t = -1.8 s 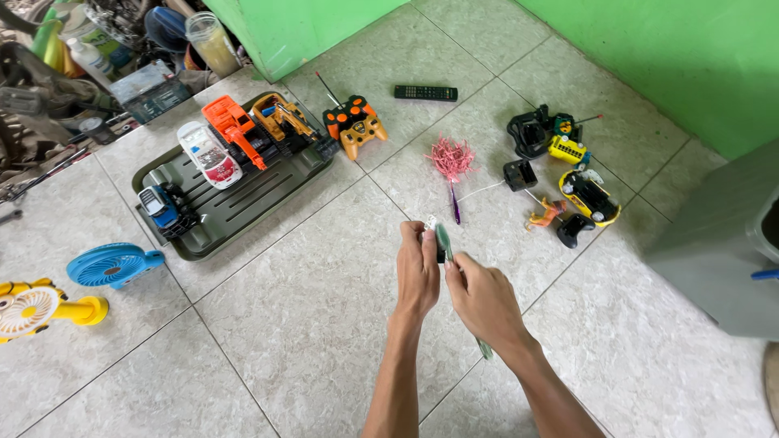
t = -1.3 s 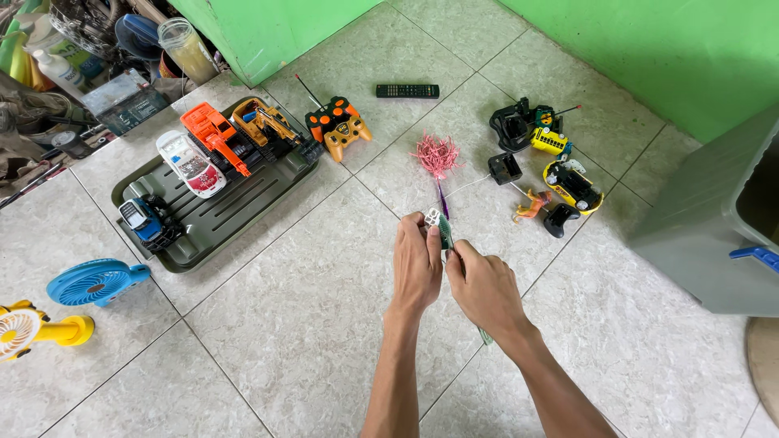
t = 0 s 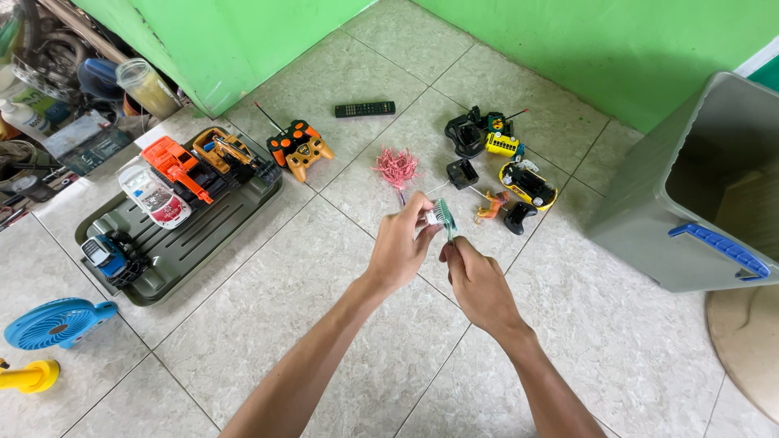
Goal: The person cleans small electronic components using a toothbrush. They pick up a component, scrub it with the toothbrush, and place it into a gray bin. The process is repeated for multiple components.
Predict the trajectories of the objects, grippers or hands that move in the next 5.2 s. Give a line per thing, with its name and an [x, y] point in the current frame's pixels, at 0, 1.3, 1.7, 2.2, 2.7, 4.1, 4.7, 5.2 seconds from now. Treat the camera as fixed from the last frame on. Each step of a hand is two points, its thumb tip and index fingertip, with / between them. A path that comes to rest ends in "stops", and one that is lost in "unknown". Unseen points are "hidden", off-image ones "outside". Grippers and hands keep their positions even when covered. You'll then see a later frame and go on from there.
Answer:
green toothbrush: [450, 236] [454, 234] [448, 239] [451, 228] [469, 249] [470, 243] [459, 222] [454, 233]
small white and teal toy component: [435, 215] [440, 220] [436, 217] [441, 215] [437, 201] [455, 205] [440, 212] [424, 233]
left hand: [436, 226]/[427, 214] [436, 223]/[430, 214] [425, 221]/[425, 218] [428, 228]/[425, 223] [436, 203]/[441, 189] [455, 205]/[449, 196] [440, 210]/[438, 204] [423, 229]/[423, 222]
right hand: [451, 250]/[446, 259] [454, 252]/[457, 261] [453, 256]/[455, 262] [450, 245]/[458, 257] [467, 259]/[465, 275] [470, 261]/[472, 271] [461, 234]/[465, 236] [453, 237]/[457, 235]

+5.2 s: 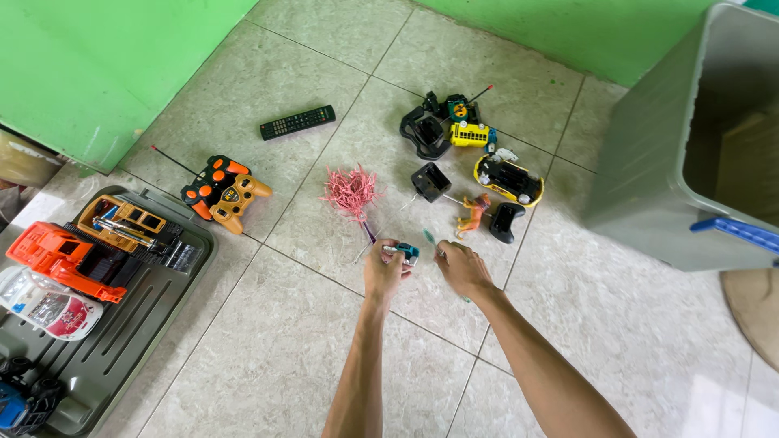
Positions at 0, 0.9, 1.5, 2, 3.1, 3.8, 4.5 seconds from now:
small white and teal toy component: [403, 253] [522, 217] [676, 177] [681, 180] hidden [663, 200] [663, 200]
left hand: [401, 254]/[399, 244] [528, 219]/[524, 208] [697, 192]/[691, 171] [705, 180]/[704, 178] [624, 184]/[641, 152] [465, 228]/[457, 183] [462, 235]/[460, 173]
right hand: [437, 258]/[440, 254] [559, 228]/[544, 219] [739, 181]/[723, 172] [756, 186]/[744, 178] [707, 181]/[711, 163] [518, 204]/[516, 186] [487, 169]/[483, 147]

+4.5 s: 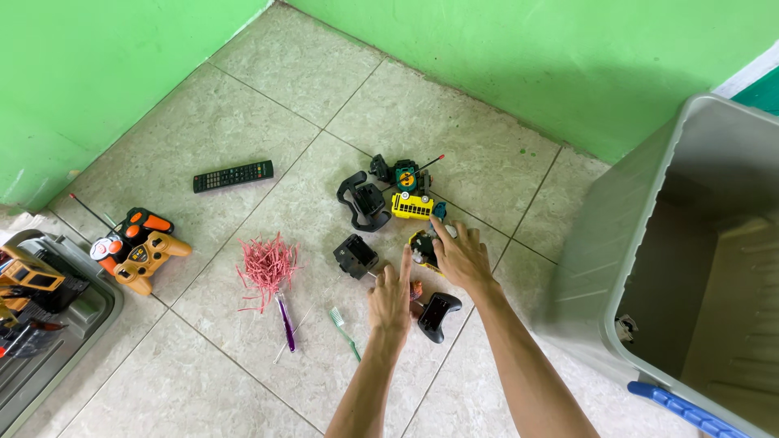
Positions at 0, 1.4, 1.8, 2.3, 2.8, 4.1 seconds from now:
green toothbrush: [349, 341] [349, 341] [350, 346] [333, 383] [391, 408] outside
small white and teal toy with pointed white plate: hidden [384, 302] [320, 331] [303, 342] [372, 383] [442, 381]
left hand: [400, 315]/[403, 246] [383, 310]/[379, 293] [320, 335]/[317, 324] [295, 351]/[300, 328] [343, 417]/[360, 364] [433, 432]/[446, 367]
right hand: [436, 244]/[436, 218] [398, 294]/[391, 286] [353, 358]/[362, 335] [339, 391]/[338, 391] [383, 414]/[386, 393] outside

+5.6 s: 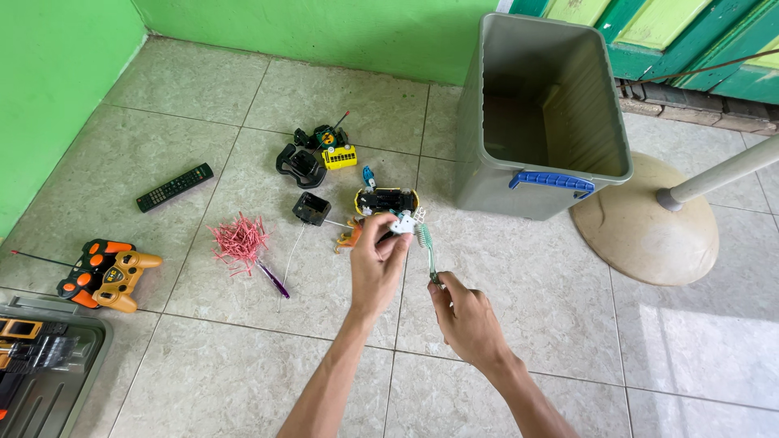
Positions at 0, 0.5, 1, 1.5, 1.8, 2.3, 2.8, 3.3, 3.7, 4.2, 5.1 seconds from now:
green toothbrush: [432, 270] [443, 259] [456, 267] [476, 270] [497, 260] [527, 249] [518, 275] [513, 272] [514, 259] [528, 245] [497, 273]
small white and teal toy with pointed white plate: [405, 223] [416, 232] [431, 237] [455, 236] [480, 233] [508, 236] [488, 238] [495, 232] [488, 231] [490, 235] [488, 238]
left hand: [406, 235]/[399, 218] [422, 245]/[414, 235] [439, 251]/[428, 214] [464, 247]/[461, 220] [488, 244]/[483, 222] [510, 254]/[512, 225] [491, 256]/[499, 232] [489, 253]/[502, 234] [494, 245]/[489, 222] [492, 249]/[488, 227] [496, 250]/[491, 231]
right hand: [436, 285]/[436, 285] [447, 282]/[447, 281] [460, 287]/[459, 289] [481, 286]/[480, 286] [500, 279]/[498, 276] [526, 269]/[522, 269] [523, 290]/[519, 297] [519, 287]/[518, 291] [515, 275]/[511, 278] [526, 263]/[524, 268] [498, 279]/[494, 286]

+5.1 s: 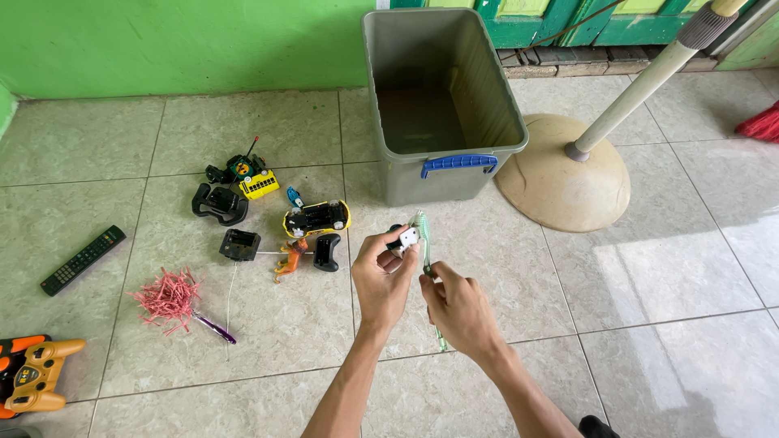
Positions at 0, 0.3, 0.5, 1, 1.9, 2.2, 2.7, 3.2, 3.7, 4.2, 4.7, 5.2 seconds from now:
green toothbrush: [427, 268] [426, 260] [418, 273] [404, 284] [390, 263] [386, 267] [390, 253] [387, 277] [378, 271] [390, 254] [324, 304] [308, 284]
small white and teal toy with pointed white plate: [407, 237] [408, 243] [396, 241] [359, 239] [360, 242] [361, 239] [366, 244] [358, 246] [335, 263] [308, 274] [271, 289] [252, 293]
left hand: [416, 248]/[408, 230] [417, 253]/[409, 236] [406, 254]/[397, 235] [356, 250]/[360, 238] [343, 243]/[359, 245] [348, 244]/[362, 243] [350, 248]/[365, 246] [337, 251]/[351, 248] [343, 271]/[336, 258] [316, 285]/[299, 263] [283, 294]/[262, 268] [248, 301]/[232, 268]
right hand: [428, 274]/[428, 280] [426, 271]/[425, 275] [416, 285]/[417, 294] [406, 303]/[412, 313] [396, 281]/[404, 286] [395, 285]/[401, 288] [396, 275]/[402, 273] [392, 294]/[402, 289] [385, 291]/[396, 295] [394, 272]/[398, 282] [325, 319]/[333, 334] [312, 302]/[331, 310]

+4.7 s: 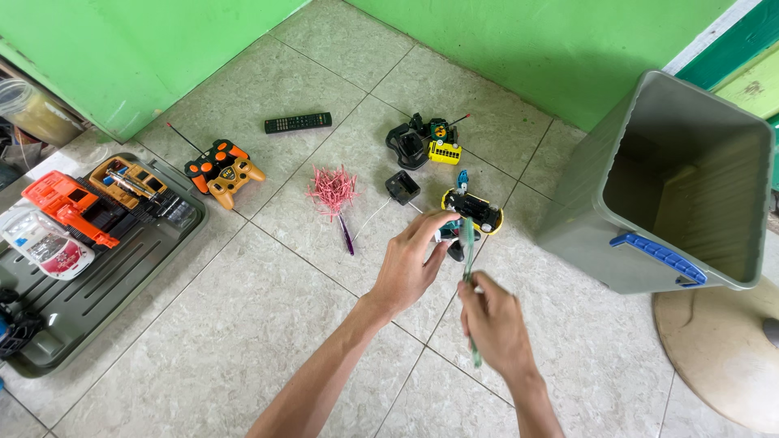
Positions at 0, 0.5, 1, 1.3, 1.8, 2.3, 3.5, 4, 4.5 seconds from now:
green toothbrush: [467, 274] [470, 250] [435, 250] [428, 238] [438, 237] [461, 232] [446, 231] [443, 234] [410, 249]
small white and teal toy with pointed white plate: [448, 232] [424, 225] [392, 219] [390, 217] [394, 218] [394, 218] [393, 220] [384, 230] [383, 233]
left hand: [449, 243]/[458, 213] [421, 229]/[421, 196] [385, 219]/[390, 190] [387, 221]/[388, 185] [395, 224]/[389, 187] [397, 226]/[400, 205] [392, 220]/[403, 209] [377, 224]/[391, 218] [374, 222]/[385, 224]
right hand: [462, 286]/[456, 301] [465, 265]/[470, 283] [441, 270]/[455, 270] [434, 255]/[443, 252] [447, 256]/[460, 258] [473, 248]/[483, 244] [457, 240]/[458, 232] [461, 240]/[474, 251] [421, 269]/[432, 271]

